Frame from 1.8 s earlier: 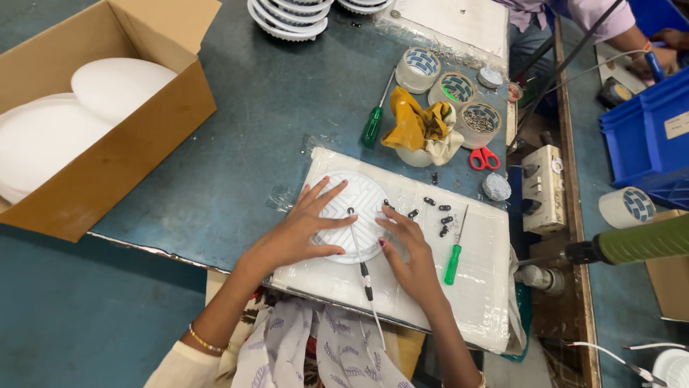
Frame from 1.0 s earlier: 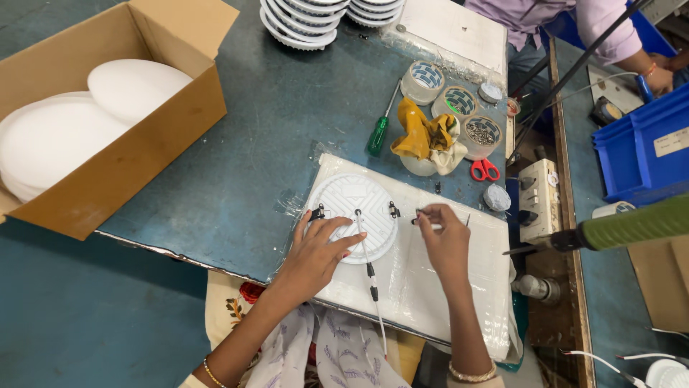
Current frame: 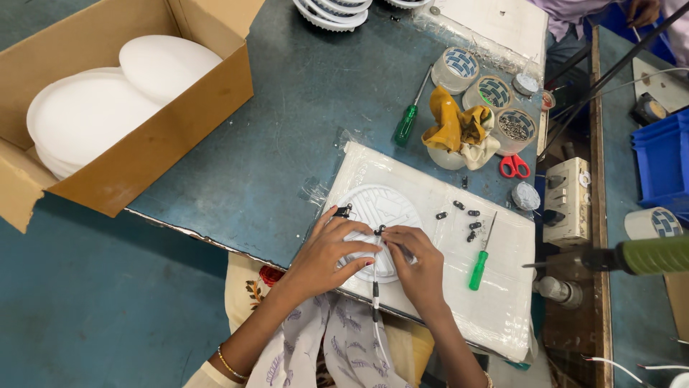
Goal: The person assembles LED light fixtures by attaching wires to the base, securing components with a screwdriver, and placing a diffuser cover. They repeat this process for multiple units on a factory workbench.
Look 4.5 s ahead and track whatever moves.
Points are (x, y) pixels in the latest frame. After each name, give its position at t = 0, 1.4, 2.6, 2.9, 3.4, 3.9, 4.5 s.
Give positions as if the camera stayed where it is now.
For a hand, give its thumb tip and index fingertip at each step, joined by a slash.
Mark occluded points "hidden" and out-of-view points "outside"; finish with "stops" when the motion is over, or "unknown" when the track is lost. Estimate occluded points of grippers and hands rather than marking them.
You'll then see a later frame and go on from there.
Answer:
green electric screwdriver: (646, 257) (568, 216) (493, 198) (486, 203) (460, 207) (473, 202) (502, 209)
left hand: (369, 260)/(377, 247) (374, 245)/(378, 238) (372, 248)/(376, 242) (370, 250)/(373, 243) (370, 249)/(372, 239) (363, 229)/(371, 219) (356, 212)/(367, 207)
right hand: (390, 243)/(386, 234) outside/(608, 196) (579, 266)/(490, 205) (580, 258)/(494, 198) (560, 266)/(481, 197) (547, 241)/(467, 186) (557, 231)/(473, 177)

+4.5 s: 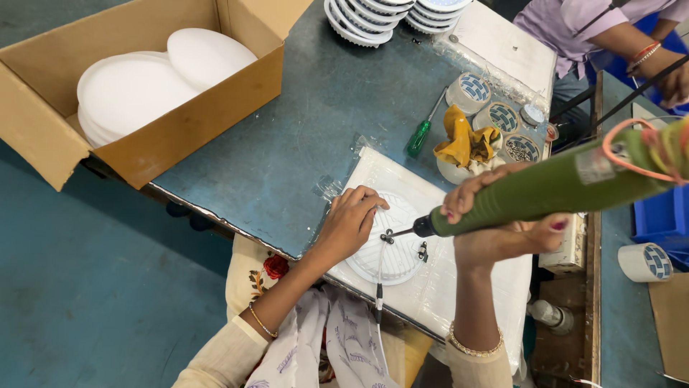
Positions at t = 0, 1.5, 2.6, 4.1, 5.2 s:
green electric screwdriver: (554, 188) (547, 211) (551, 194) outside outside
left hand: (374, 212)/(385, 208) (375, 212)/(385, 208) (378, 212)/(387, 209) (353, 184)/(369, 191) (150, 109)/(97, 86)
right hand: (576, 238)/(496, 186) (559, 267)/(494, 204) (572, 245)/(495, 189) (438, 242)/(426, 235) (504, 280)/(493, 271)

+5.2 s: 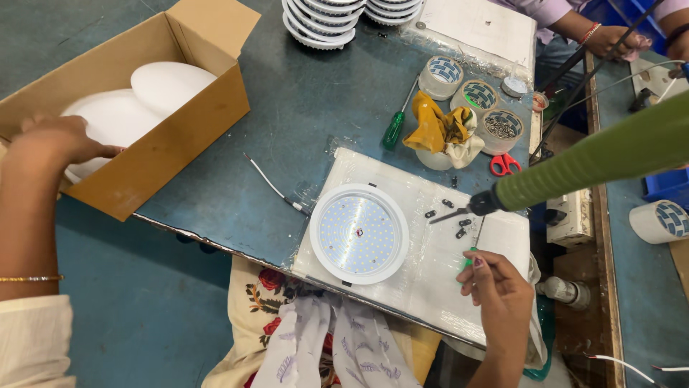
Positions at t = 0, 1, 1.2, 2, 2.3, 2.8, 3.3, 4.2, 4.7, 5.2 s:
round white LED fixture with cable: (360, 234) (360, 234) (360, 234) (360, 234) (358, 231) (382, 231) (380, 254) (374, 230) (380, 226) (378, 222)
white round diffuser cover: (110, 127) (71, 112) (122, 103) (376, 268) (388, 265) (386, 305) (376, 291) (375, 242) stops
left hand: (126, 150)/(76, 137) (93, 115)/(83, 115) (98, 137)/(95, 123) (354, 265)/(356, 241) (360, 204)/(347, 191) (364, 235)/(348, 225) (359, 263)/(346, 255) (378, 261)/(383, 219) (386, 256)/(389, 218) (381, 261)/(387, 206)
right hand: (479, 261)/(468, 254) (516, 269)/(505, 264) (493, 258)/(491, 247) (411, 286)/(410, 268) (423, 296)/(422, 282) (432, 327)/(428, 317) (410, 307)/(405, 296) (377, 253)/(400, 236) (379, 252)/(407, 232) (387, 255)/(410, 239)

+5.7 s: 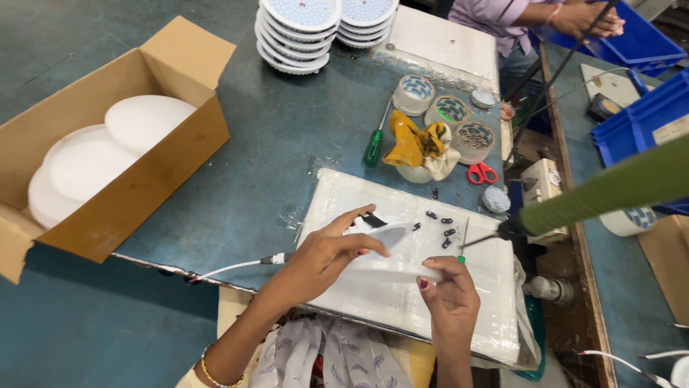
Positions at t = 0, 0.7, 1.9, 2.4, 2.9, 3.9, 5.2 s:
round white LED fixture with cable: (371, 234) (385, 239) (380, 238) (376, 239) (369, 247) (369, 248) (384, 297)
white round diffuser cover: (388, 280) (383, 276) (377, 283) (382, 283) (367, 295) (369, 260) (384, 316)
left hand: (365, 254)/(382, 248) (385, 283)/(383, 261) (381, 284)/(381, 262) (377, 280)/(371, 264) (362, 264)/(378, 232) (368, 274)/(378, 244) (390, 314)/(390, 254)
right hand: (418, 281)/(424, 265) (397, 293)/(403, 278) (399, 296)/(413, 286) (419, 304)/(421, 288) (414, 313)/(409, 303) (384, 267)/(393, 257) (398, 281)/(399, 276)

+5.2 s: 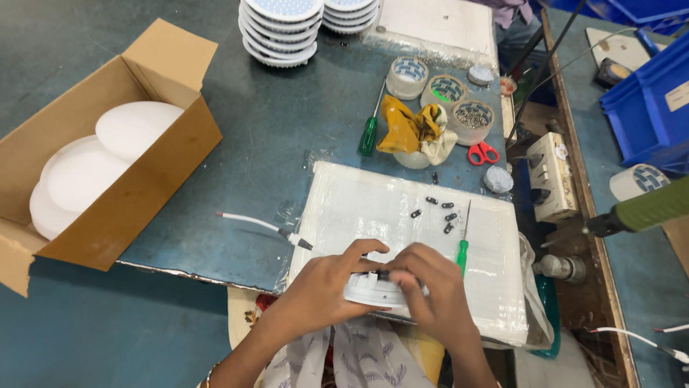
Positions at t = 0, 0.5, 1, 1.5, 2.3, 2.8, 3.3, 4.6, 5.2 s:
round white LED fixture with cable: (377, 289) (375, 286) (372, 282) (374, 283) (375, 274) (367, 220) (360, 210) (378, 235) (382, 245)
white round diffuser cover: (379, 308) (376, 304) (373, 299) (375, 299) (375, 287) (366, 241) (356, 240) (380, 280) (385, 257)
left hand: (385, 305)/(382, 245) (377, 300)/(374, 240) (372, 299)/(369, 235) (373, 303)/(373, 241) (374, 282)/(365, 235) (364, 233)/(360, 202) (352, 204)/(359, 201) (383, 242)/(385, 222) (378, 244)/(392, 229)
right hand: (390, 272)/(392, 267) (387, 245)/(395, 265) (385, 241)/(395, 262) (389, 238)/(397, 258) (381, 224)/(389, 244) (377, 225)/(385, 209) (368, 231)/(384, 207) (414, 292)/(409, 286) (397, 261)/(399, 249)

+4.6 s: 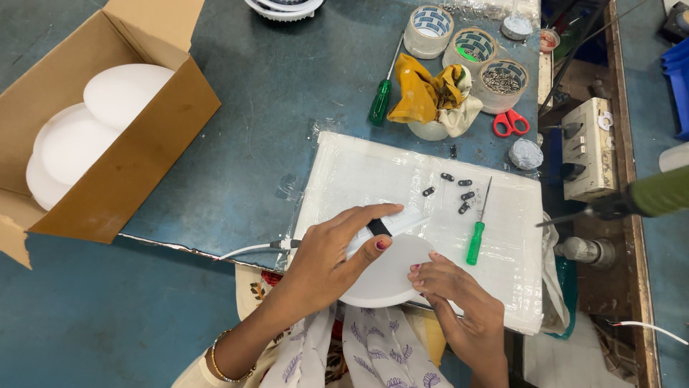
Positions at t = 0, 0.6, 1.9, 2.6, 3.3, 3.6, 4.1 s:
round white LED fixture with cable: (385, 227) (391, 238) (377, 254) (388, 296) (388, 288) (389, 284) (387, 279)
white round diffuser cover: (388, 272) (393, 251) (380, 266) (388, 314) (389, 304) (389, 300) (388, 295)
left hand: (390, 239)/(395, 211) (384, 243)/(402, 220) (371, 275)/(375, 203) (382, 315)/(385, 231) (387, 304)/(379, 229) (387, 303)/(374, 228) (390, 296)/(373, 232)
right hand: (425, 287)/(419, 280) (407, 252)/(410, 241) (402, 283)/(416, 230) (397, 307)/(398, 278) (403, 242)/(404, 268) (401, 235)/(405, 264) (396, 231)/(404, 260)

